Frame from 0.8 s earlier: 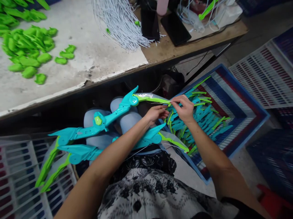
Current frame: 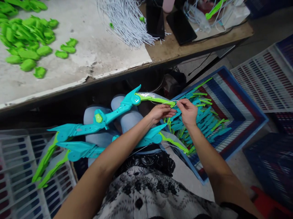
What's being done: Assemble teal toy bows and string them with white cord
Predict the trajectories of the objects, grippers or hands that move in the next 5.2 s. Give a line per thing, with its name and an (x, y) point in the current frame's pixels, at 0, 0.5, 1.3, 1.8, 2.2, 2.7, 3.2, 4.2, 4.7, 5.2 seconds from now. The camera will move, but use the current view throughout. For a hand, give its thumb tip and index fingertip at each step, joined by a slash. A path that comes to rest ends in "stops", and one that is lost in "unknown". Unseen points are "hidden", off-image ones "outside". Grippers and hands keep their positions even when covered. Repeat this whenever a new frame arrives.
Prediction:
teal and green toy bow: (98, 117) (99, 118) (99, 118) (105, 116) (117, 112) (128, 110) (128, 109) (126, 111) (107, 118) (85, 131)
white cord: (164, 82) (162, 83) (161, 85) (138, 110) (97, 157) (94, 154) (82, 137) (79, 137) (86, 140) (83, 148)
right hand: (177, 103)/(176, 103) (174, 107)/(172, 106) (171, 108)/(170, 104) (172, 112)/(179, 98) (160, 111)/(161, 102) (93, 125)/(83, 120) (95, 119)/(89, 114) (94, 120)/(88, 115) (81, 123)/(76, 118) outside

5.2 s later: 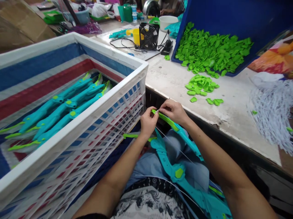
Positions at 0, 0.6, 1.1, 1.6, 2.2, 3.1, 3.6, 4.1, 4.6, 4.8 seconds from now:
teal and green toy bow: (179, 173) (179, 173) (179, 173) (179, 173) (179, 173) (179, 178) (185, 190) (191, 188) (194, 192) (193, 192)
white cord: (190, 159) (209, 165) (214, 166) (214, 166) (216, 170) (175, 149) stops
white cord: (176, 187) (176, 187) (176, 187) (176, 187) (176, 187) (175, 186) (174, 207) (185, 203) (173, 192) (176, 189)
left hand: (157, 113)/(157, 110) (158, 105)/(159, 106) (159, 107)/(157, 109) (158, 107)/(155, 110) (160, 114)/(158, 115) (146, 179)/(145, 176) (149, 177)/(145, 184) (171, 171)/(174, 166) (141, 134)/(140, 134) (144, 128)/(144, 129)
right hand: (159, 109)/(160, 111) (157, 114)/(156, 116) (160, 109)/(158, 109) (158, 110)/(156, 105) (161, 114)/(160, 115) (147, 138)/(145, 135) (146, 148)/(142, 136) (153, 146)/(149, 134) (154, 148)/(151, 137) (153, 148)/(150, 137)

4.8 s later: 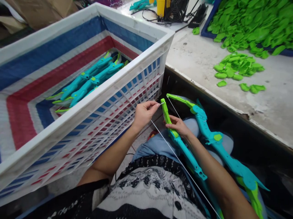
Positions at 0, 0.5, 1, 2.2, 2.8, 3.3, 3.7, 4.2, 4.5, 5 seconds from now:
teal and green toy bow: (200, 173) (199, 175) (198, 176) (202, 176) (201, 180) (200, 183) (198, 186) (192, 185) (193, 187) (192, 171)
white cord: (183, 166) (185, 163) (185, 167) (190, 174) (188, 166) (187, 168) (180, 164) (167, 159) (167, 161) (166, 163)
left hand: (160, 105)/(160, 106) (164, 101)/(162, 101) (163, 102)/(162, 101) (168, 91)/(166, 93) (166, 98)/(162, 100) (159, 98)/(159, 100) (165, 105)/(162, 106) (155, 113)/(156, 114) (154, 115)/(154, 117) (168, 161)/(176, 161)
right hand: (166, 127)/(164, 117) (165, 126)/(163, 115) (166, 106)/(163, 100) (162, 109)/(159, 109) (166, 100)/(162, 97) (162, 101)/(157, 97) (166, 102)/(163, 105) (158, 114)/(156, 114) (157, 111)/(156, 113) (208, 144)/(221, 137)

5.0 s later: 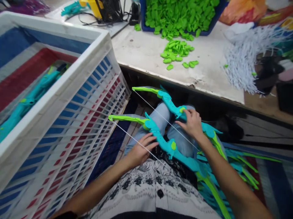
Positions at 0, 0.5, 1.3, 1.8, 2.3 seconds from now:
teal and green toy bow: (182, 111) (180, 118) (184, 118) outside hidden
teal and green toy bow: (173, 147) (177, 130) (179, 126) (6, 11) hidden
white cord: (172, 125) (192, 108) (211, 116) hidden hidden
white cord: (149, 151) (187, 115) (197, 120) hidden hidden
left hand: (150, 149)/(157, 145) (167, 126)/(174, 115) (178, 115)/(182, 113) outside unknown
right hand: (178, 119)/(184, 109) (187, 125)/(182, 121) (194, 135)/(194, 126) unknown

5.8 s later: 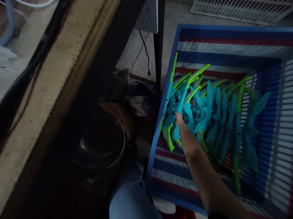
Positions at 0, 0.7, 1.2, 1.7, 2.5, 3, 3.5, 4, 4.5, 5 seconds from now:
teal and green toy bow: (171, 109) (171, 109) (188, 110) (248, 113) outside outside outside outside outside outside
teal and green toy bow: (179, 108) hidden hidden outside outside outside outside stops

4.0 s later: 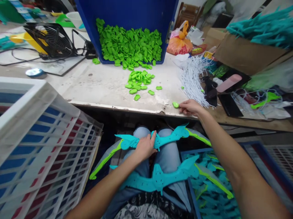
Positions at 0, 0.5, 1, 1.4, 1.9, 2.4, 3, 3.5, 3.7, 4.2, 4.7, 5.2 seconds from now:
teal and green toy bow: (156, 141) (156, 140) (156, 142) (156, 139) (156, 140) (157, 140) (157, 140) (157, 140) (157, 140) (157, 140) (158, 141) (161, 144)
small green plastic cap: (176, 105) (173, 110) (157, 141) (157, 140) (157, 139) (158, 139) (158, 139) (158, 139) (158, 139) (158, 139) hidden hidden
small green plastic cap: (159, 88) (159, 88) (159, 88) (159, 88) (158, 88) (177, 103) (170, 134) (161, 180) (161, 181) (162, 180) stops
small green plastic cap: (151, 92) (151, 92) (151, 92) (151, 92) (151, 92) (151, 92) (151, 92) (151, 92) (151, 92) (151, 92) (170, 99) (170, 112)
left hand: (155, 150)/(156, 131) (157, 134)/(157, 132) (160, 137)/(158, 137) (158, 138)/(158, 136) (155, 135)/(155, 129) (158, 161)/(158, 157) (158, 159)/(158, 157) (166, 173)/(162, 173) (166, 178)/(162, 172) (161, 163)/(160, 152) (160, 144)/(157, 141) (164, 139)/(161, 141)
right hand: (178, 106)/(179, 107) (173, 117)/(171, 114) (157, 143)/(156, 140) (157, 146)/(153, 132) (160, 89)/(158, 88) (177, 99)/(175, 97) (172, 138)/(168, 132) (164, 188)/(158, 183) (162, 185)/(160, 175) (161, 115)/(158, 113) (168, 96)/(167, 98) (170, 117)/(168, 113)

